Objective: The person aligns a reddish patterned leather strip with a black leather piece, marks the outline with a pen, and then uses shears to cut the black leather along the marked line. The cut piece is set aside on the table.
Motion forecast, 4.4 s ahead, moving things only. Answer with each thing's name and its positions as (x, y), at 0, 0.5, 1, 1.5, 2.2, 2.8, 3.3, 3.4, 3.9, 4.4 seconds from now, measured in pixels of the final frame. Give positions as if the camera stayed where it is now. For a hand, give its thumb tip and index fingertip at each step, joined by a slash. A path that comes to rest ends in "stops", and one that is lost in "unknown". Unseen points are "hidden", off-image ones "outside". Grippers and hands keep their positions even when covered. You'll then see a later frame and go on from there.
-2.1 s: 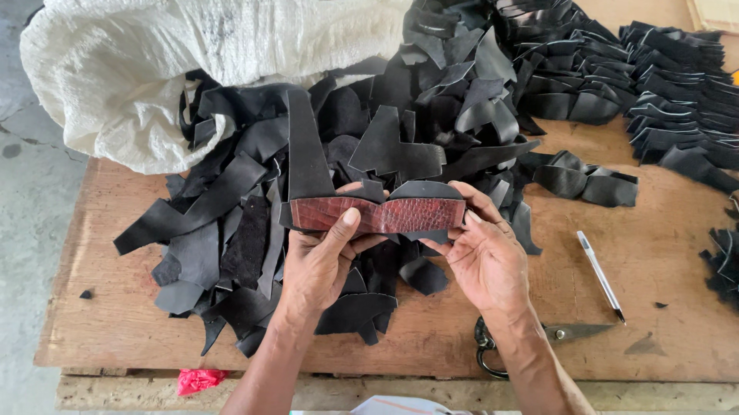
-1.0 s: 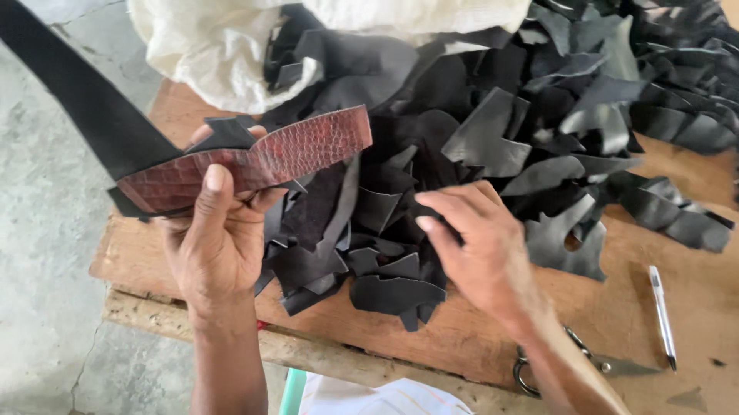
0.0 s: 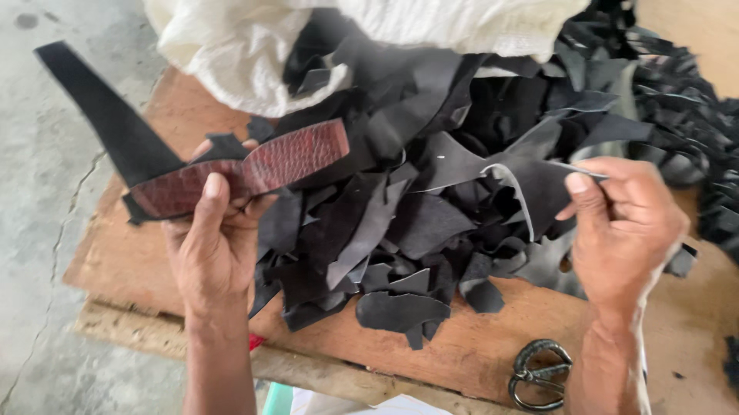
reddish patterned leather strip: (242, 174) (317, 194) (386, 208) (453, 243) (490, 223) (486, 209) (482, 212) (479, 211) (482, 236) (356, 314)
L-shaped black leather piece: (136, 148) (232, 140) (319, 136) (409, 164) (434, 152) (428, 143) (425, 148) (421, 146) (421, 164) (288, 259)
black leather scrap with thin tail: (533, 190) (561, 229) (613, 255) (569, 253) (530, 240) (523, 228) (518, 229) (516, 228) (583, 198) (571, 195)
left hand: (215, 182)/(207, 144) (293, 189)/(303, 164) (364, 199)/(379, 170) (431, 229)/(448, 208) (459, 211)/(476, 190) (461, 199)/(475, 172) (457, 203)/(470, 178) (453, 201)/(466, 176) (451, 227)/(463, 195) (329, 306)/(345, 284)
right hand: (568, 179)/(580, 173) (590, 262)/(626, 206) (641, 258)/(673, 222) (616, 256)/(625, 230) (619, 226)/(587, 211) (521, 250)/(535, 214) (517, 252)/(524, 218) (515, 252)/(523, 217) (576, 215)/(604, 176) (372, 212)/(364, 190)

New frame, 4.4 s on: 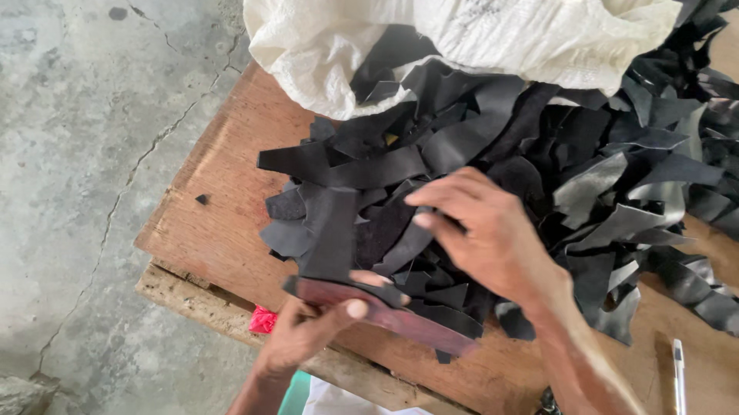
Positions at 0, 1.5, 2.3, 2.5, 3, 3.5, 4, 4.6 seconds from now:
reddish patterned leather strip: (387, 316) (286, 314) (336, 313) (369, 264) (480, 232) (507, 239) (499, 231) (481, 237)
L-shaped black leather piece: (329, 254) (215, 255) (258, 254) (293, 211) (426, 173) (460, 173) (451, 156) (440, 161)
angular black leather piece: hidden hidden (321, 176) (451, 184) (526, 237) (549, 250) (548, 241) (530, 251)
heap of black leather scraps: (485, 190) (485, 190) (485, 190) (485, 190) (485, 190) (485, 190) (460, 197) (489, 192)
left hand: (363, 304)/(379, 286) (257, 303)/(277, 280) (302, 305)/(322, 277) (335, 257)/(350, 225) (457, 224)/(471, 199) (486, 228)/(500, 203) (474, 218)/(488, 191) (462, 225)/(475, 206)
right hand: (415, 220)/(411, 198) (552, 167)/(590, 143) (324, 196)/(331, 185) (458, 180)/(462, 140) (602, 253)/(571, 219) (621, 278)/(586, 237) (401, 324)/(478, 263) (455, 327)/(499, 286)

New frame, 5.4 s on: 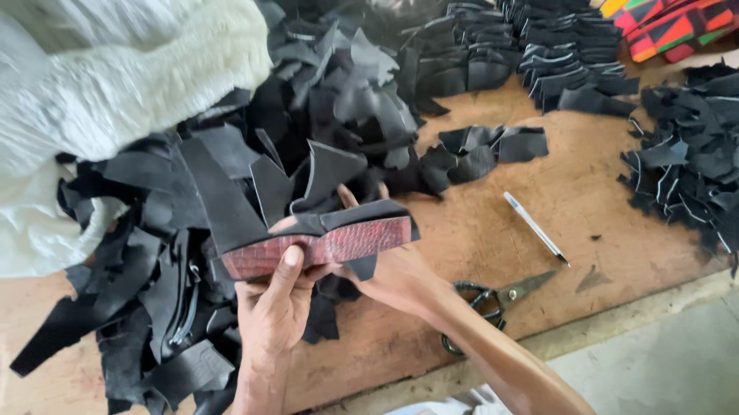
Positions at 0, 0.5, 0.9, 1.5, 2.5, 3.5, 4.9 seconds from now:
reddish patterned leather strip: (320, 248) (325, 245) (336, 242) (381, 254) (391, 276) (411, 271) (419, 261)
L-shaped black leather piece: (233, 219) (238, 215) (251, 208) (311, 216) (325, 236) (348, 231) (361, 222)
angular black leather piece: (366, 231) (372, 228) (382, 230) (421, 250) (430, 270) (448, 268) (453, 258)
small stack of cut black leather pieces: (492, 150) (492, 150) (492, 150) (492, 147) (493, 143) (512, 145) (512, 145)
heap of black leather scraps: (237, 202) (236, 189) (238, 193) (251, 179) stops
left hand: (291, 251)/(294, 227) (296, 249)/(299, 224) (308, 244)/(310, 220) (358, 251)/(365, 229) (367, 274)/(371, 251) (386, 268)/(393, 246) (400, 259)/(399, 237)
right hand: (334, 268)/(326, 227) (383, 108)/(413, 82) (349, 123)/(383, 95) (480, 188)/(468, 156) (466, 173)/(480, 114) (467, 157)/(475, 130) (520, 224)/(529, 204)

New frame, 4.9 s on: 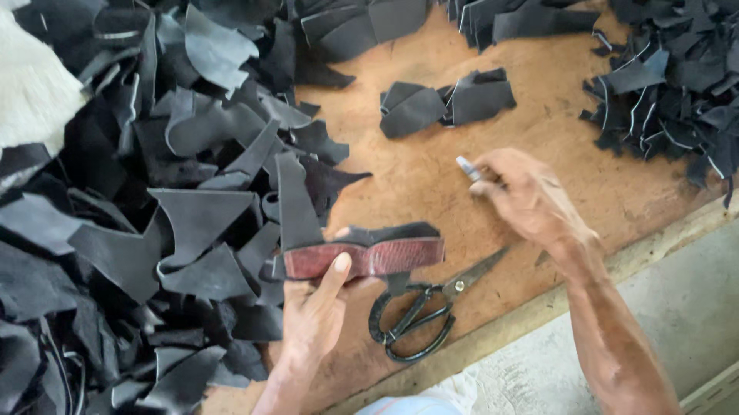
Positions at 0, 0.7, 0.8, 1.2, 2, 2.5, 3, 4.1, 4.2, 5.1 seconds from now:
reddish patterned leather strip: (365, 258) (382, 257) (387, 259) (392, 262) (422, 264) (420, 264) (417, 260) (418, 269) stops
L-shaped black leather piece: (300, 224) (323, 227) (332, 226) (336, 231) (375, 230) (372, 228) (367, 222) stops
angular black leather piece: (402, 247) (417, 247) (424, 250) (429, 254) (443, 261) stops
white ballpoint pen: (497, 188) (521, 173) stops
black-handled shears: (433, 304) (501, 251) (503, 254) (526, 233) (549, 228) stops
left hand: (341, 263)/(339, 235) (359, 257)/(359, 237) (369, 257)/(374, 244) (373, 259)/(372, 239) (402, 256)/(404, 240) (401, 273)/(397, 258) (380, 329)/(393, 273) (351, 335)/(384, 270) (334, 315)/(376, 255) (337, 328)/(380, 276)
right hand: (475, 190)/(483, 164) (527, 251)/(516, 220) (501, 268)/(502, 229) (462, 306)/(475, 207) (415, 261)/(414, 236) (416, 261)/(420, 236) (420, 258)/(425, 231) (450, 298)/(437, 217) (466, 315)/(445, 227) (466, 310)/(454, 233)

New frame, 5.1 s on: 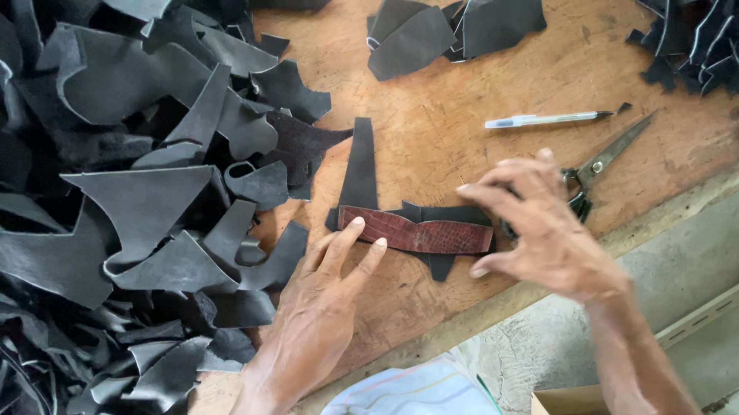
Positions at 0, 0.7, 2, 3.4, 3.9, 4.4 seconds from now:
left hand: (334, 301)/(378, 245) (334, 300)/(378, 246) (396, 274)/(409, 219) (336, 270)/(322, 219) (335, 271)/(318, 220) (333, 268)/(302, 212)
right hand: (473, 274)/(462, 192) (455, 269)/(445, 213) (446, 289)/(426, 204) (429, 253)/(422, 218) stops

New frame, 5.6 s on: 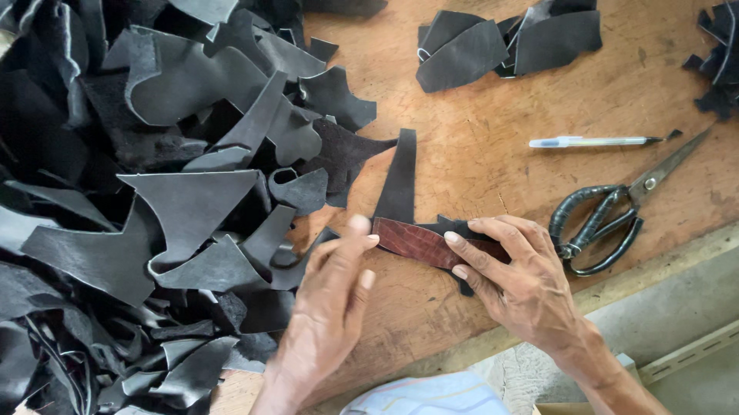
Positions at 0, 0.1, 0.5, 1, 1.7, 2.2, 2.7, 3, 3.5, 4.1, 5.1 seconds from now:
left hand: (370, 275)/(359, 218) (397, 288)/(403, 242) (382, 294)/(412, 243) (403, 295)/(432, 254) (388, 264)/(407, 242) (385, 266)/(411, 242) (379, 273)/(413, 248) (383, 271)/(416, 245) (306, 240)/(283, 199) (354, 236)/(320, 183) (373, 256)/(388, 214)
right hand: (457, 271)/(452, 236) (456, 270)/(450, 237) (540, 271)/(548, 220) (569, 248)/(591, 215) (509, 270)/(521, 243) (518, 263)/(522, 240) (506, 290)/(489, 282) (458, 294)/(431, 253) (473, 290)/(429, 250) (470, 281)/(431, 249) (479, 254)/(472, 229)

